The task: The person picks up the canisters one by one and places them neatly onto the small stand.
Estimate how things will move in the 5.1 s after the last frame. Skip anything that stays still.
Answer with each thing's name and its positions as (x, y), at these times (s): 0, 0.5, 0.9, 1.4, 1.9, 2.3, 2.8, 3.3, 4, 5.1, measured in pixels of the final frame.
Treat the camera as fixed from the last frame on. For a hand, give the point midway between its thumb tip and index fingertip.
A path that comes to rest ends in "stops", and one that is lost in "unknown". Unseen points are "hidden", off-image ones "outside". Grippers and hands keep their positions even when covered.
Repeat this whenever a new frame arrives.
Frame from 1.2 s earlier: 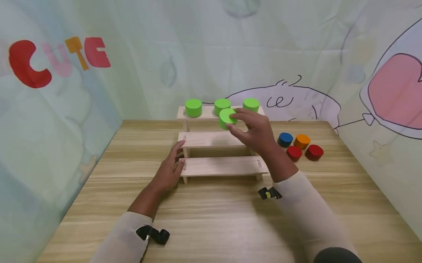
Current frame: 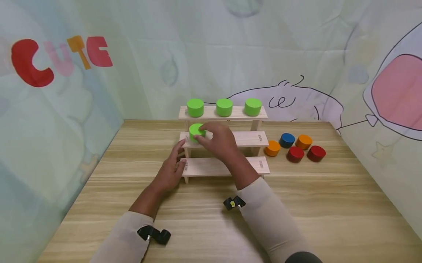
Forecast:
right hand: (190, 134) (188, 136) (189, 135) (194, 135) (205, 137) (220, 143) (242, 148) (264, 146) (281, 145) (284, 151)

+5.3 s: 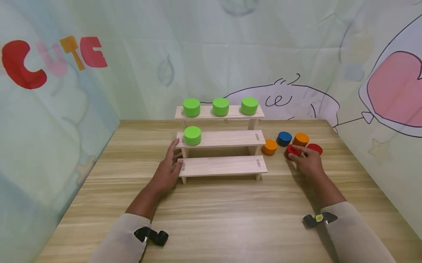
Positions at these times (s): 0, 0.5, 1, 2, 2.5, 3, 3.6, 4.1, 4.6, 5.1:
red round canister: (293, 151) (292, 152) (293, 147) (299, 137) (297, 134) (279, 127) (248, 121) (227, 126) (223, 132) (222, 133)
right hand: (282, 150) (281, 149) (284, 142) (290, 137) (287, 135) (269, 128) (240, 120) (217, 125) (213, 130) (213, 131)

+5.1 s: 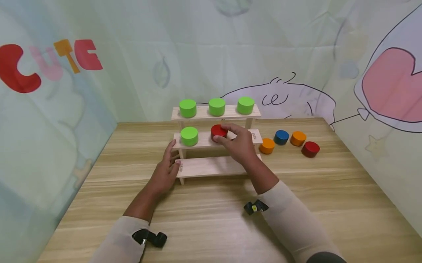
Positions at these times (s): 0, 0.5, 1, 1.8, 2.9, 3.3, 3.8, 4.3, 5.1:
right hand: (210, 131) (209, 133) (211, 133) (223, 126) (264, 127) (276, 133) (286, 138) (294, 139) (296, 145)

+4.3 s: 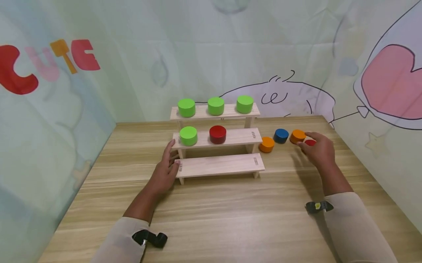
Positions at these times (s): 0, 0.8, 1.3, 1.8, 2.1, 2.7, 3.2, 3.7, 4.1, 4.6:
red round canister: (309, 145) (309, 145) (309, 147) (309, 147) (309, 147) (311, 144) (314, 137) (315, 130) (312, 126) (299, 122)
right hand: (294, 137) (296, 143) (298, 146) (299, 146) (300, 146) (300, 141) (304, 132) (306, 125) (301, 121) (289, 119)

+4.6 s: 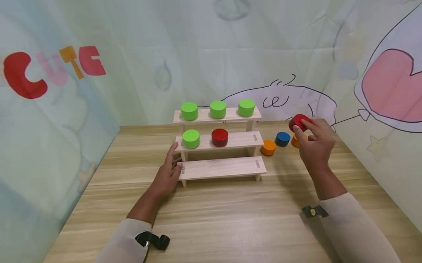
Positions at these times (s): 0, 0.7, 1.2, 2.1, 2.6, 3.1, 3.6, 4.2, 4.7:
red round canister: (299, 124) (273, 123) (254, 129) (249, 133) stops
right hand: (290, 122) (264, 122) (244, 128) (238, 132) (238, 132) (244, 131) (261, 127) (278, 125) (286, 132)

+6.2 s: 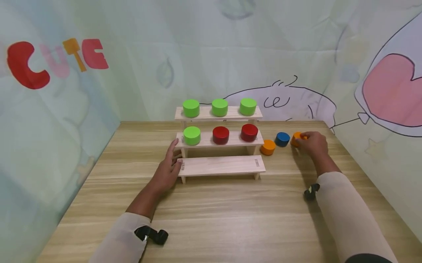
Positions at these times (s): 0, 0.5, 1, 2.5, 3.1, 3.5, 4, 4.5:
orange round canister: (298, 140) (299, 135) (305, 130) (263, 114) (226, 124) (204, 142) (193, 157) (192, 161)
right hand: (290, 138) (291, 133) (296, 127) (254, 114) (219, 124) (196, 143) (186, 156) (185, 160)

